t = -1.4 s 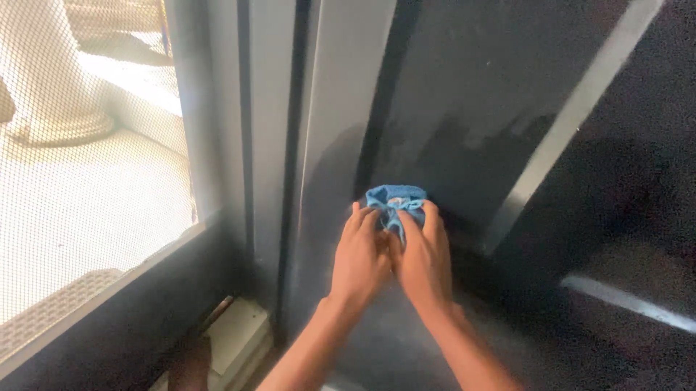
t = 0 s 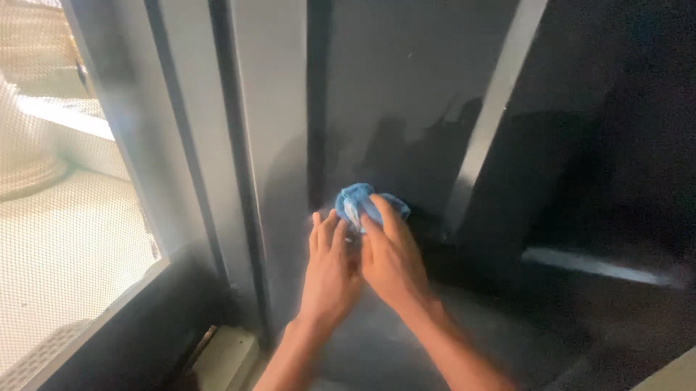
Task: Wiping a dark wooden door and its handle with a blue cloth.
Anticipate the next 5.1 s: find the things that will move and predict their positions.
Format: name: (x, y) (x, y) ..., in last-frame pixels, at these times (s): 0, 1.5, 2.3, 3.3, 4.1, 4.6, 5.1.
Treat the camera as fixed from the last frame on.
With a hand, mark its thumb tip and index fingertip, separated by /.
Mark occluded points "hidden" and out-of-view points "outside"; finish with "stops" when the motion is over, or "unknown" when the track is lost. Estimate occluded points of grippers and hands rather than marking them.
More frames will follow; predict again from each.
blue cloth: (365, 207) (416, 237) (469, 272) (534, 280) (513, 272) (524, 279) (631, 300)
left hand: (358, 261)/(343, 218) (385, 275)/(390, 232) (397, 274)/(394, 222) (461, 290)/(439, 232) (444, 298)/(431, 240) (457, 301)/(437, 248) (547, 319)/(562, 264)
right hand: (369, 236)/(366, 212) (411, 278)/(420, 236) (435, 300)/(488, 252) (525, 310)/(549, 281) (494, 301)/(522, 263) (521, 308)/(541, 276) (608, 309)/(648, 301)

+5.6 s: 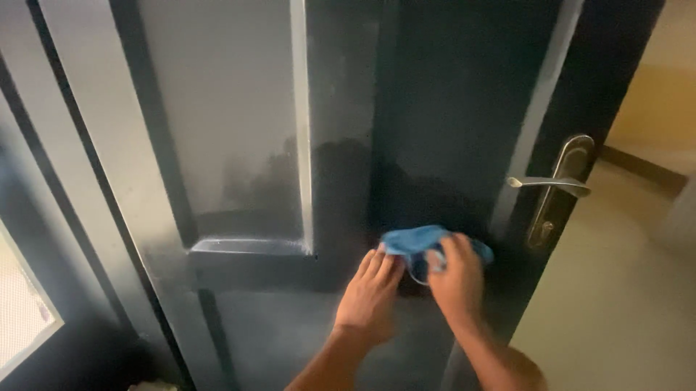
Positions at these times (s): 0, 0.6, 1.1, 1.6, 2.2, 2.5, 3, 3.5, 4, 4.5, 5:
blue cloth: (431, 248) (467, 234) (352, 214) (267, 241) (264, 254) (191, 217) (228, 236) (251, 261) (246, 222) (235, 262) (268, 262)
left hand: (392, 314)/(400, 263) (392, 309)/(404, 257) (400, 274)/(376, 207) (255, 255)/(247, 228) (257, 261)/(251, 233) (205, 226)/(187, 215) (234, 255)/(228, 223) (249, 285)/(266, 256) (266, 248)/(264, 210) (239, 266)/(243, 257) (267, 277)/(279, 258)
right hand: (432, 256)/(435, 246) (447, 268)/(461, 244) (396, 232)/(383, 214) (366, 286)/(371, 247) (359, 283)/(372, 249) (358, 284)/(372, 251) (361, 280)/(376, 250) (360, 282)/(377, 251) (365, 282)/(381, 251) (365, 287)/(380, 253) (359, 284)/(374, 251)

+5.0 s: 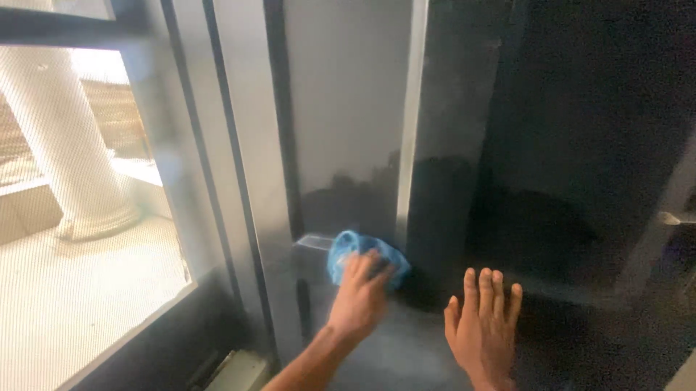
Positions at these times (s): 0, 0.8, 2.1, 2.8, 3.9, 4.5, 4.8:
blue cloth: (367, 258) (367, 266) (453, 278) (501, 282) (382, 258) (353, 238) (316, 239)
left hand: (364, 273)/(377, 257) (364, 282)/(370, 261) (449, 277)/(445, 265) (351, 311)/(352, 248) (322, 285)/(323, 240) (313, 265)/(302, 234) (295, 262)/(285, 233)
right hand: (453, 300)/(473, 269) (455, 297)/(476, 268) (432, 294)/(460, 264) (486, 295)/(504, 272) (371, 275)/(363, 245) (345, 246)/(337, 225) (301, 268)/(284, 239)

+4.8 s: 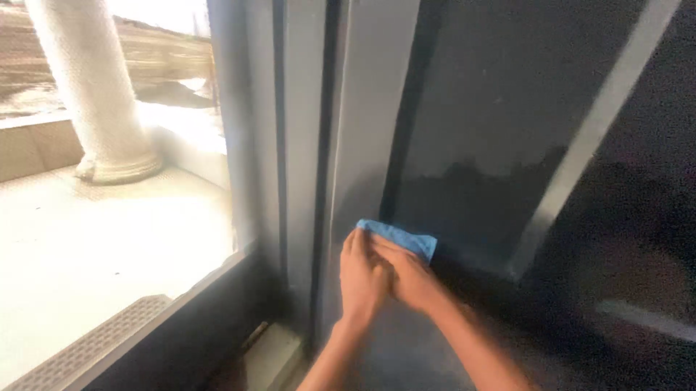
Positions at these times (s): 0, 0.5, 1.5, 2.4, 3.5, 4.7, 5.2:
blue cloth: (398, 241) (444, 279) (571, 316) outside outside outside outside
left hand: (371, 263)/(361, 229) (400, 289)/(402, 254) (529, 320)/(500, 258) (571, 353)/(594, 305) (655, 300)/(671, 253) outside (597, 315)/(604, 297)
right hand: (379, 271)/(362, 237) (417, 286)/(414, 278) (587, 322)/(571, 313) outside outside outside outside

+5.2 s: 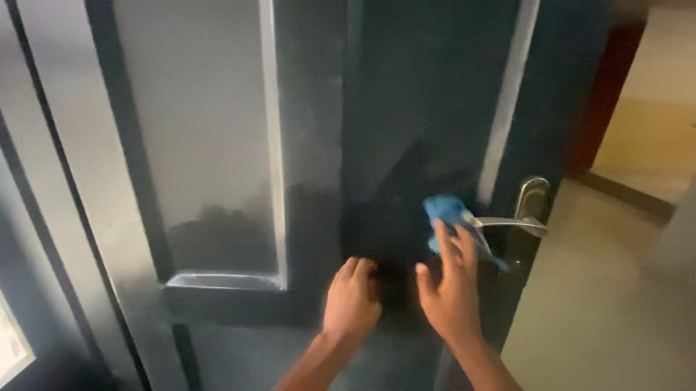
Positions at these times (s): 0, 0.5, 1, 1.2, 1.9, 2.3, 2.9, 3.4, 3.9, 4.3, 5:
blue cloth: (452, 220) (421, 247) (402, 204) (403, 200) (374, 198) (297, 222) (299, 270) (302, 223) (268, 165) (207, 215) (200, 168)
left hand: (368, 284)/(372, 268) (380, 311)/(381, 283) (399, 227)/(383, 219) (404, 205)/(390, 201) (296, 249)/(289, 212) (291, 250)/(277, 216) (304, 286)/(310, 256) (293, 239)/(289, 210) (272, 186)/(266, 158) (205, 235)/(187, 201) (216, 201)/(199, 152)
right hand: (425, 263)/(449, 223) (419, 201)/(435, 193) (430, 214)/(426, 213) (423, 214)/(428, 201) (386, 199)/(385, 180) (304, 254)/(292, 225) (349, 293)/(366, 255) (342, 313)/(366, 276) (342, 314)/(368, 278) (340, 307)/(367, 274) (347, 306)/(373, 274)

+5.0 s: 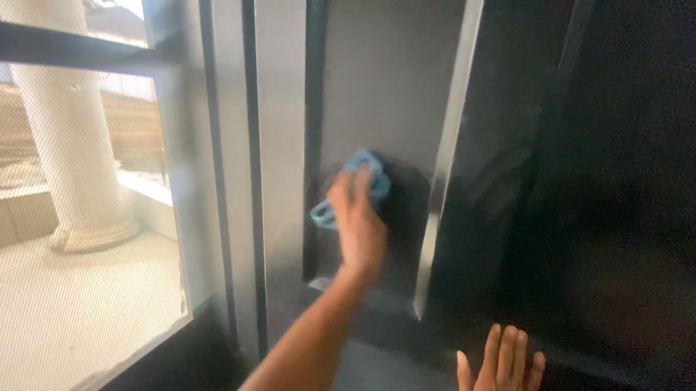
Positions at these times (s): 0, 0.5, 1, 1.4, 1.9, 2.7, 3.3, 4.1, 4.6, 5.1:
blue cloth: (357, 187) (341, 214) (341, 233) (356, 279) (367, 285) (356, 264) (351, 200) (348, 234) (322, 210) (331, 265)
left hand: (363, 217)/(360, 173) (353, 240)/(337, 201) (366, 246)/(341, 219) (352, 298)/(363, 269) (369, 310)/(388, 281) (352, 275)/(348, 254) (320, 300)/(311, 267) (336, 312)/(330, 287) (328, 304)/(325, 286) (320, 306)/(319, 285)
right hand: (464, 354)/(500, 327) (453, 354)/(493, 333) (455, 344)/(500, 333) (447, 346)/(485, 324) (447, 346)/(480, 323) (357, 305)/(359, 266) (328, 215)/(321, 190) (331, 228)/(338, 222) (317, 193)/(322, 180) (321, 257)/(327, 247)

